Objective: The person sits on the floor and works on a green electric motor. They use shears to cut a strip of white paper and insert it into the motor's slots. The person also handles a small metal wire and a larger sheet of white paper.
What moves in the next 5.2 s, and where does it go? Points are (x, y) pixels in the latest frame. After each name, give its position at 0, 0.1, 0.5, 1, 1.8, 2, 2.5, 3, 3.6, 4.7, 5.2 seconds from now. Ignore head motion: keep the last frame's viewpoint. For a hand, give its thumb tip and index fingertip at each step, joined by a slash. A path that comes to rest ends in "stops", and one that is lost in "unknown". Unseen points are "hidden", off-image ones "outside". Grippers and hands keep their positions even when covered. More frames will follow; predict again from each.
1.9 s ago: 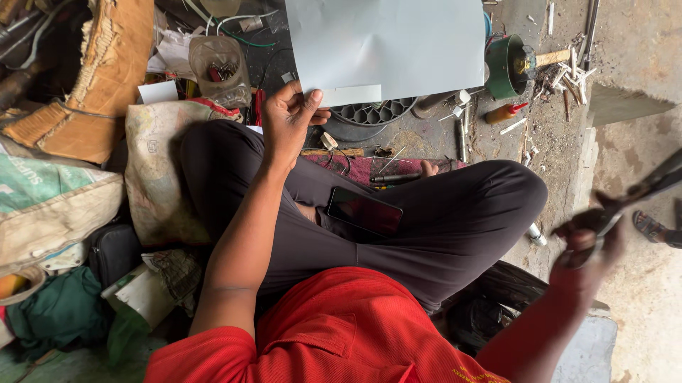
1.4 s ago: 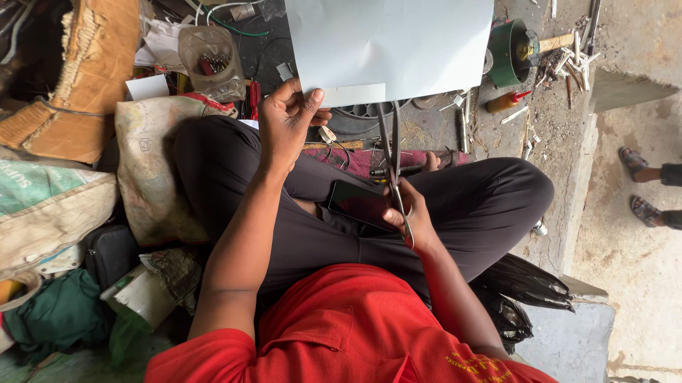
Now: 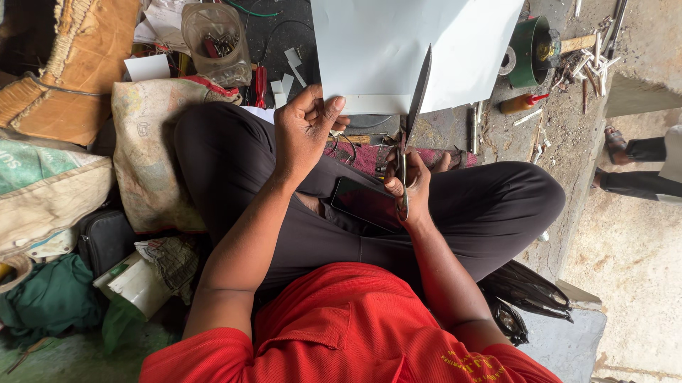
large white paper sheet: (405, 51) (405, 51) (408, 52) (409, 40) (405, 44) (403, 44) (405, 44) (407, 44) (406, 37) stops
small white paper strip: (373, 104) (373, 104) (374, 106) (373, 105) (373, 106) (372, 105) (374, 108) (375, 100) (378, 70) stops
left hand: (341, 100)/(342, 96) (341, 101)/(341, 96) (343, 102)/(343, 100) (342, 101)/(344, 95) (341, 101)/(343, 96) (341, 101)/(343, 95) (343, 103)/(345, 96) (346, 89)/(347, 90) (345, 55)/(344, 69) (341, 64)/(346, 58) (342, 65)/(346, 63)

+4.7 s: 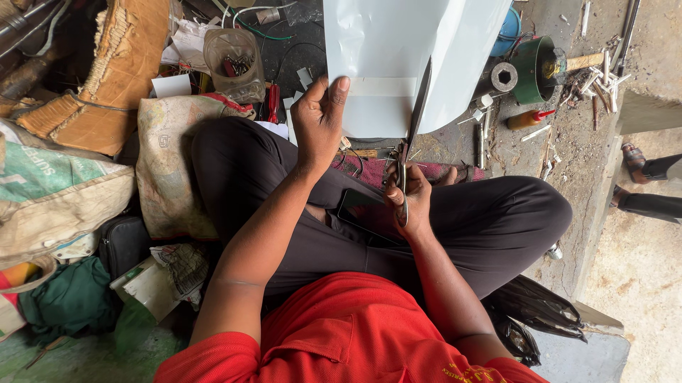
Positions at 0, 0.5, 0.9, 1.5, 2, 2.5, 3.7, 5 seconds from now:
large metal shears: (408, 143) (407, 143) (412, 144) (412, 141) (413, 138) (416, 138) (414, 136) (419, 133)
small white paper strip: (379, 86) (378, 87) (382, 93) (382, 98) (381, 101) (382, 108) (388, 74) (390, 80)
left hand: (346, 84)/(351, 78) (347, 84)/(351, 83) (349, 90)/(354, 93) (350, 93)/(354, 98) (350, 96)/(354, 101) (353, 105)/(356, 111) (354, 66)/(352, 93) (356, 74)/(355, 101)

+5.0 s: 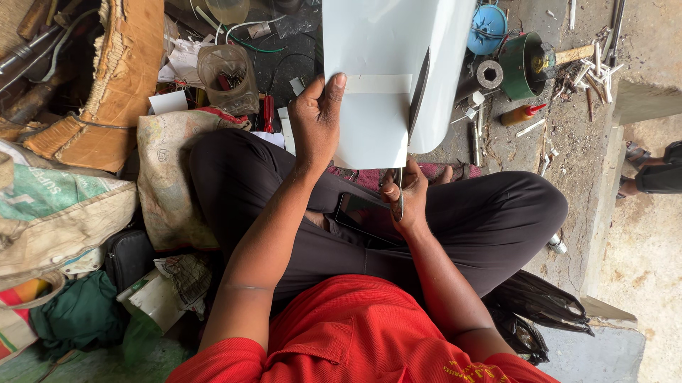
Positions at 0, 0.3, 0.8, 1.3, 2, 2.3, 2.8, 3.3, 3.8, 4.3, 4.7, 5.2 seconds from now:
large metal shears: (410, 133) (412, 133) (411, 134) (409, 138) (411, 138) (409, 137) (414, 139) (411, 146) (408, 142) (409, 141) (408, 141) (403, 146)
small white paper strip: (376, 83) (379, 85) (376, 88) (375, 90) (378, 94) (376, 94) (379, 98) (372, 94) stops
left hand: (342, 80)/(345, 106) (345, 80)/(347, 105) (342, 84)/(345, 106) (342, 84)/(345, 108) (345, 89)/(348, 108) (344, 89)/(347, 110) (348, 93)/(346, 118) (337, 91)/(335, 120) (337, 94)/(335, 121) (338, 95)/(341, 117) (335, 95)/(340, 111) (335, 95)/(340, 98)
right hand: (387, 189)/(388, 164) (388, 190)/(387, 163) (389, 194)/(387, 177) (387, 197)/(384, 169) (389, 194)/(385, 176) (388, 192)/(384, 174) (402, 196)/(389, 181) (397, 204)/(389, 172) (395, 205)/(386, 179) (394, 201)/(386, 179) (398, 203)/(385, 182) (390, 209)/(380, 183)

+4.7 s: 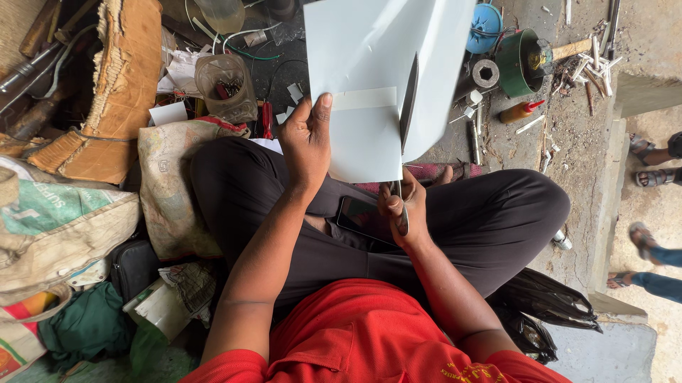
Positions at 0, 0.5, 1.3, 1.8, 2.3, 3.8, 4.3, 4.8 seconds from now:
large metal shears: (404, 143) (399, 148) (409, 136) (414, 135) (419, 128) (425, 125) (429, 121) (433, 122)
large white paper sheet: (384, 83) (381, 84) (404, 87) (409, 95) (390, 105) (388, 117) (390, 123) (392, 128)
small white paper strip: (362, 99) (362, 100) (371, 109) (377, 116) (381, 123) (386, 133) (388, 139) (390, 143)
left hand: (328, 100)/(335, 116) (328, 101)/(334, 104) (338, 108)/(338, 127) (344, 114)/(342, 137) (349, 119)/(354, 122) (354, 127)/(353, 145) (356, 132)/(360, 139) (360, 134)/(358, 153)
right hand: (396, 204)/(383, 184) (389, 211)/(379, 185) (396, 204)/(381, 176) (401, 198)/(385, 166) (405, 193)/(390, 164) (411, 185)/(399, 151) (416, 182)/(401, 149) (418, 177)/(406, 148)

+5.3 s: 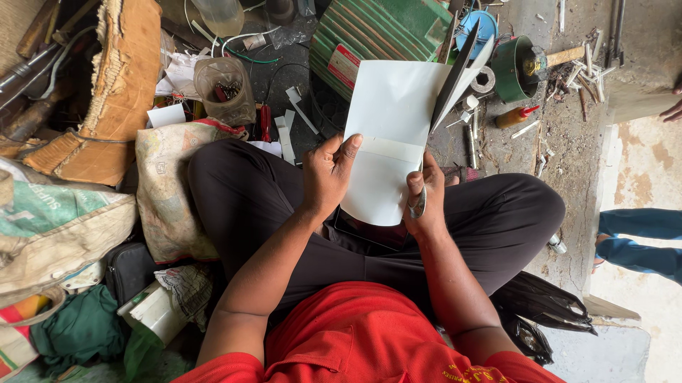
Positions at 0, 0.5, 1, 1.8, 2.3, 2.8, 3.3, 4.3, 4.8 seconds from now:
large metal shears: (434, 122) (437, 121) (441, 124) (448, 134) (377, 182) (361, 160) (360, 155) (351, 160) (351, 160)
large white paper sheet: (392, 135) (393, 141) (395, 147) (303, 99) (257, 81) (290, 117) stops
small white paper strip: (390, 148) (393, 152) (395, 156) (315, 109) (270, 85) (280, 122) stops
left hand: (359, 140)/(359, 155) (363, 142)/(361, 158) (367, 146)/(364, 160) (283, 112)/(287, 136) (247, 94)/(253, 93) (276, 111)/(258, 91) (271, 318)/(277, 312) (227, 314)/(227, 306) (231, 326)/(209, 342)
right hand: (417, 180)/(404, 146) (426, 176)/(413, 141) (431, 174)/(413, 142) (428, 182)/(425, 159) (389, 206)/(397, 182) (392, 181)/(382, 162) (363, 193)/(362, 174) (263, 334)/(261, 322) (251, 317)/(238, 302)

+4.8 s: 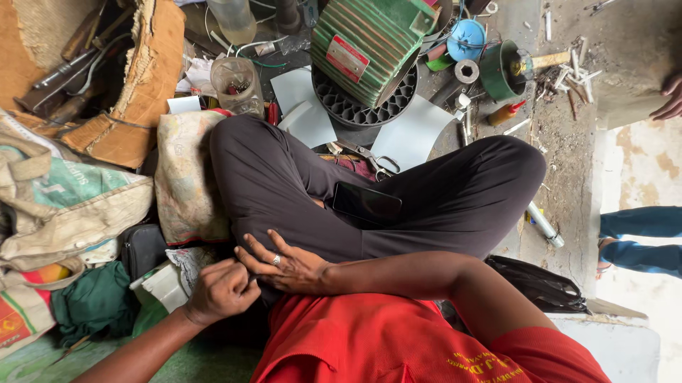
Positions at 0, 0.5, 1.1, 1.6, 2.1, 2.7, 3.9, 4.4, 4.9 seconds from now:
green electric motor: (371, 45) (371, 45) (371, 45) (381, 38) (374, 36) (358, 50) (346, 57) stops
left hand: (255, 281)/(235, 290) (260, 273)/(246, 283) (280, 230)/(257, 233) (334, 39)/(324, 16) (350, 38)/(337, 23) (313, 23)/(326, 28) (299, 25)/(314, 34) (297, 26)/(312, 34) (302, 32)/(311, 35)
right hand: (273, 280)/(261, 266) (261, 260)/(243, 232) (402, 245)/(402, 210) unknown

